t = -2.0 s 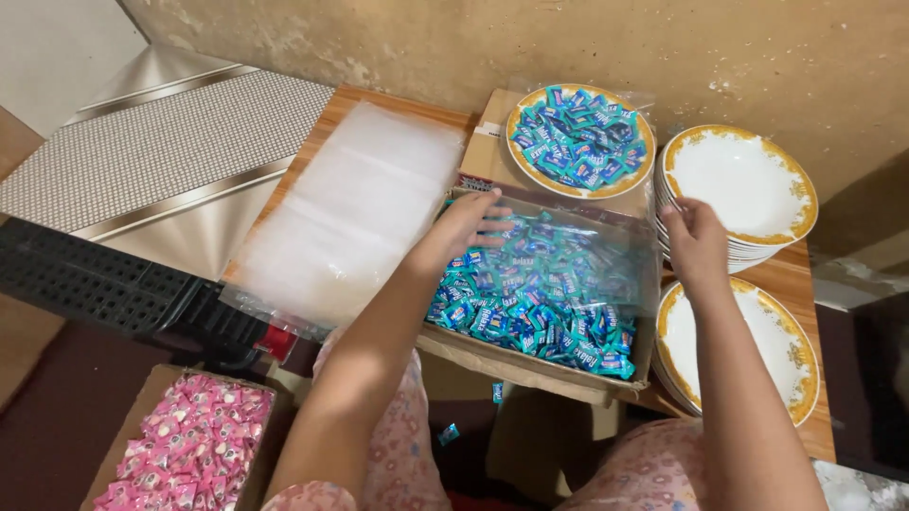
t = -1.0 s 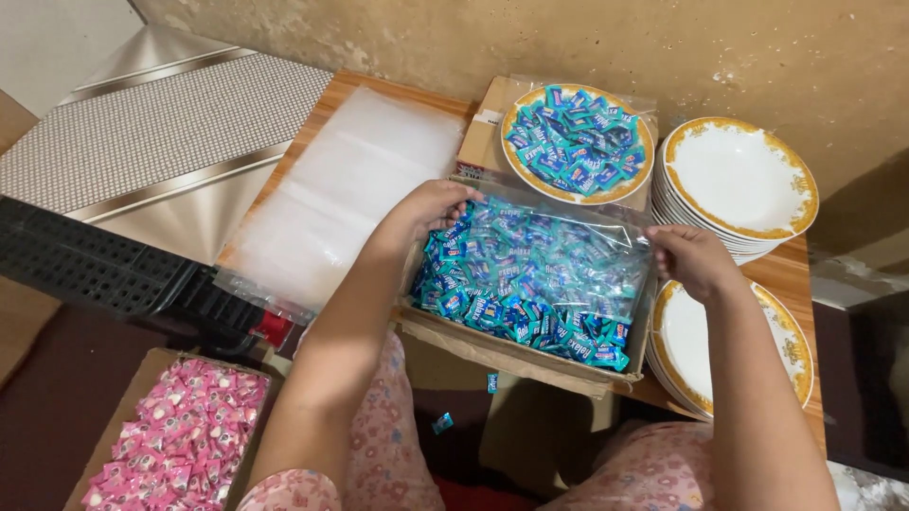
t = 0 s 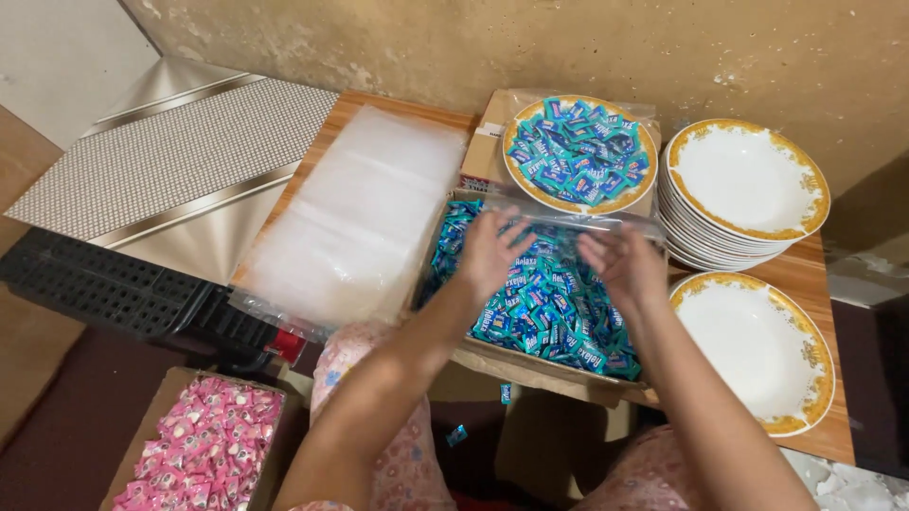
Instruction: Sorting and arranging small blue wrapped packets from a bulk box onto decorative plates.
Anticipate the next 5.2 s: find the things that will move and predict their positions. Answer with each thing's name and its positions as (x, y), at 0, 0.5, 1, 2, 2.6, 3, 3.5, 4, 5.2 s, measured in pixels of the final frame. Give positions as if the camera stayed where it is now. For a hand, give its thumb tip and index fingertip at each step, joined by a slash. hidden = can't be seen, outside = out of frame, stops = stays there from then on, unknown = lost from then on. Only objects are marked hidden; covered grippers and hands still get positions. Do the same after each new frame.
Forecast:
gold-rimmed plate filled with blue candies: (579, 153) (589, 152) (593, 171) (593, 185) (699, 252) (796, 397) outside outside outside
clear plastic bag: (577, 210) (594, 170) (608, 176) (604, 194) (813, 290) outside outside outside outside
left hand: (499, 212)/(497, 206) (503, 214)/(529, 210) (490, 211)/(521, 208) (510, 189)/(526, 191) (522, 206)/(530, 211) (529, 269)/(534, 284) (685, 298)/(687, 284) (832, 233)/(835, 214) (734, 268)/(722, 243)
right hand: (628, 221)/(623, 225) (597, 197)/(599, 201) (607, 214)/(613, 214) (630, 224)/(631, 217) (682, 286)/(708, 249) (694, 318)/(682, 303) (876, 379)/(862, 359) outside (888, 373)/(899, 352)

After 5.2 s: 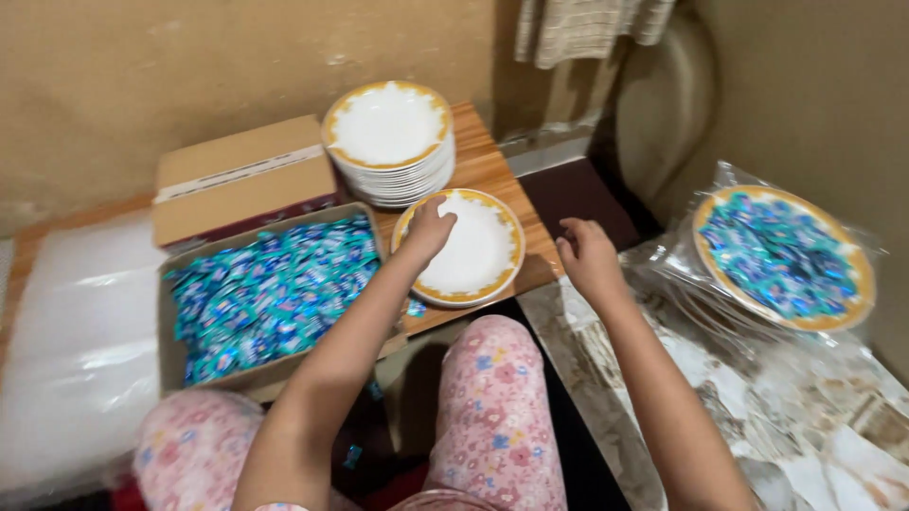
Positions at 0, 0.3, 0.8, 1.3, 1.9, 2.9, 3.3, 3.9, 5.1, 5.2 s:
white gold-rimmed plate: (460, 246) (504, 247) (502, 249) (472, 234) (273, 226) (208, 216) (231, 175) stops
clear plastic bag: (82, 348) (82, 348) (82, 348) (82, 348) (82, 348) (82, 348) (82, 348) (21, 314) (215, 227) (242, 222)
left hand: (454, 216)/(445, 200) (466, 224)/(456, 214) (472, 225)/(442, 204) (449, 218)/(436, 200) (250, 268)/(222, 249) (231, 256)/(205, 235) (192, 288)/(184, 268) (201, 334)/(195, 325) (210, 233)/(248, 218) (254, 239)/(267, 213)
right hand: (561, 243)/(562, 226) (552, 262)/(569, 254) (553, 264)/(574, 254) (537, 233)/(552, 223) (367, 217)/(383, 204) (349, 220)/(361, 214) (221, 327)/(210, 327) (259, 323)/(228, 313) (385, 144)/(385, 147) (407, 133)/(417, 122)

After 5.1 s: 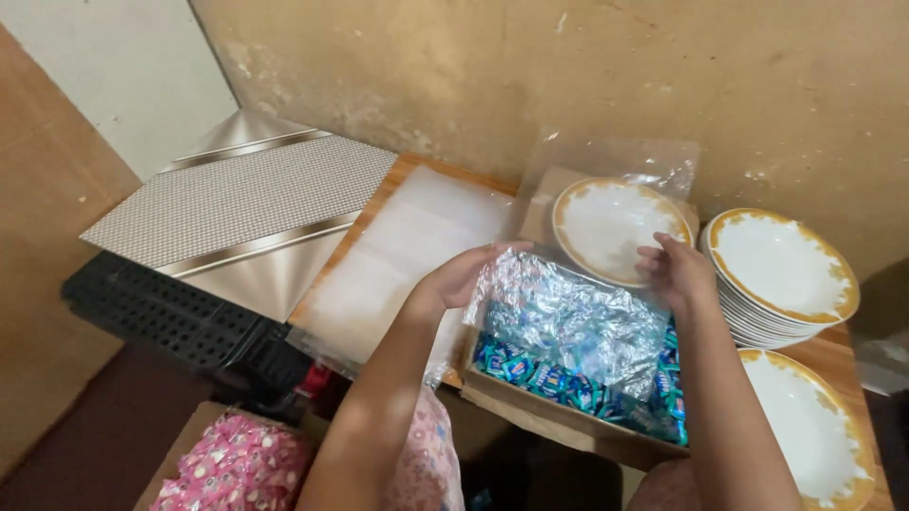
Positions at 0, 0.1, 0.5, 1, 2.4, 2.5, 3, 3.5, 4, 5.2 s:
clear plastic bag: (582, 267) (588, 269) (594, 245) (601, 232) (603, 225) (601, 225) (607, 225) (608, 220) (604, 222) (602, 215)
left hand: (502, 243)/(529, 243) (522, 263)/(539, 245) (529, 235)/(525, 206) (522, 245)/(519, 226) (533, 242)/(533, 240) (530, 247)/(530, 242) (525, 242)/(528, 240) (553, 252)/(551, 228) (553, 246)/(553, 242) (536, 231)/(537, 222)
right hand: (667, 236)/(658, 236) (700, 238)/(707, 230) (655, 287)/(665, 263) (656, 276)/(659, 257) (644, 281)/(652, 281) (642, 280)/(653, 283) (668, 270)/(663, 260) (671, 271)/(670, 265) (641, 276)/(645, 272) (613, 278)/(636, 266)

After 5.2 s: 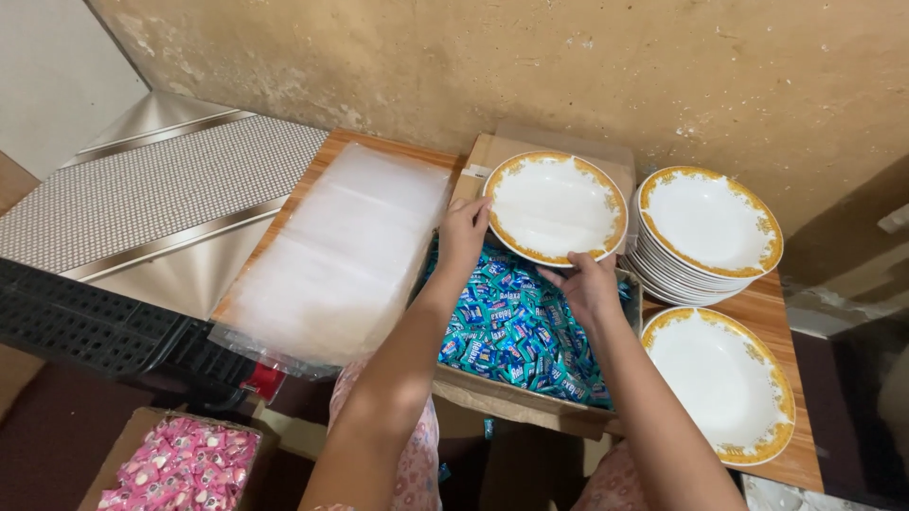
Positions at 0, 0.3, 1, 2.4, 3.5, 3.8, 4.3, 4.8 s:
white gold-rimmed plate: (555, 209) (570, 253) (566, 311) (558, 213) (557, 225) (557, 220) (555, 218) (550, 217)
clear plastic bag: (554, 187) (551, 181) (558, 193) (557, 154) stops
left hand: (490, 208)/(491, 199) (491, 204)/(492, 198) (496, 213)/(498, 203) (489, 222)/(487, 189) (483, 215)/(494, 218) (470, 210)/(493, 209) (471, 217)/(476, 212) (503, 337)/(506, 287)
right hand: (573, 252)/(599, 239) (633, 280)/(635, 274) (644, 315)/(634, 319) (585, 247)/(611, 236) (611, 252)/(610, 248) (601, 254)/(612, 241) (607, 253)/(606, 245) (533, 348)/(534, 303)

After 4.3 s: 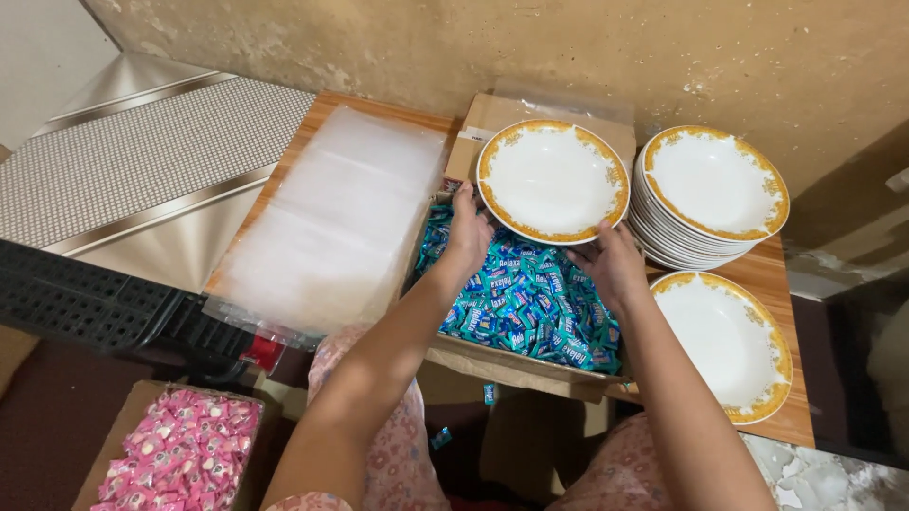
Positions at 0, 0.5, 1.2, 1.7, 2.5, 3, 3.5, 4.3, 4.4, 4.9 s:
blue wrapped candy packets: hidden hidden (544, 283) (560, 229) (537, 209) stops
blue wrapped candy packets: hidden hidden hidden hidden hidden (511, 268) (544, 216) (532, 184) stops
left hand: (464, 183)/(470, 177) (498, 306)/(501, 255) (497, 273)/(502, 254) (490, 276)/(496, 264) (478, 265)/(487, 246) (505, 275)/(521, 262) (535, 221)/(554, 208) (511, 282)/(521, 263) (510, 288)/(520, 261) (495, 291)/(506, 287)
right hand: (606, 218)/(605, 210) (529, 317)/(530, 272) (549, 276)/(543, 257) (568, 233)/(555, 219) (568, 296)/(580, 267) (569, 292)/(564, 273) (578, 283)/(568, 267) (577, 282)/(562, 263) (573, 281)/(559, 260) (554, 276)/(543, 262)

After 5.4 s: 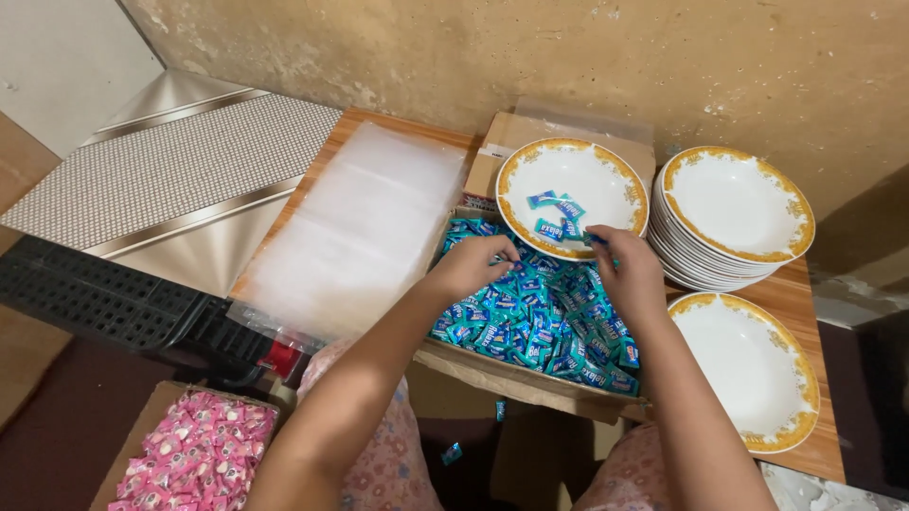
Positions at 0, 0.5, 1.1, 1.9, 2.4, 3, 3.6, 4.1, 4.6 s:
blue wrapped candy packets: (508, 263) (506, 257) (545, 233) (563, 232) (570, 229) (570, 229) hidden hidden hidden
blue wrapped candy packets: hidden hidden hidden hidden hidden (547, 299) (551, 226) (540, 223) (540, 223)
blue wrapped candy packets: hidden hidden hidden hidden hidden hidden hidden (598, 294) (602, 247)
left hand: (508, 268)/(516, 261) (502, 271)/(517, 250) (536, 235)/(544, 218) (552, 240)/(570, 221) (526, 296)/(531, 290) (545, 309)/(555, 300) (540, 231)/(556, 216) (514, 273)/(522, 270) (510, 302)/(524, 289)
right hand: (596, 246)/(588, 230) (584, 250)/(583, 239) (591, 335)/(595, 306) (584, 339)/(586, 308) (580, 311)/(575, 313) (606, 306)/(594, 290) (601, 298)/(588, 283) (605, 305)/(591, 291) (602, 254)/(597, 244)

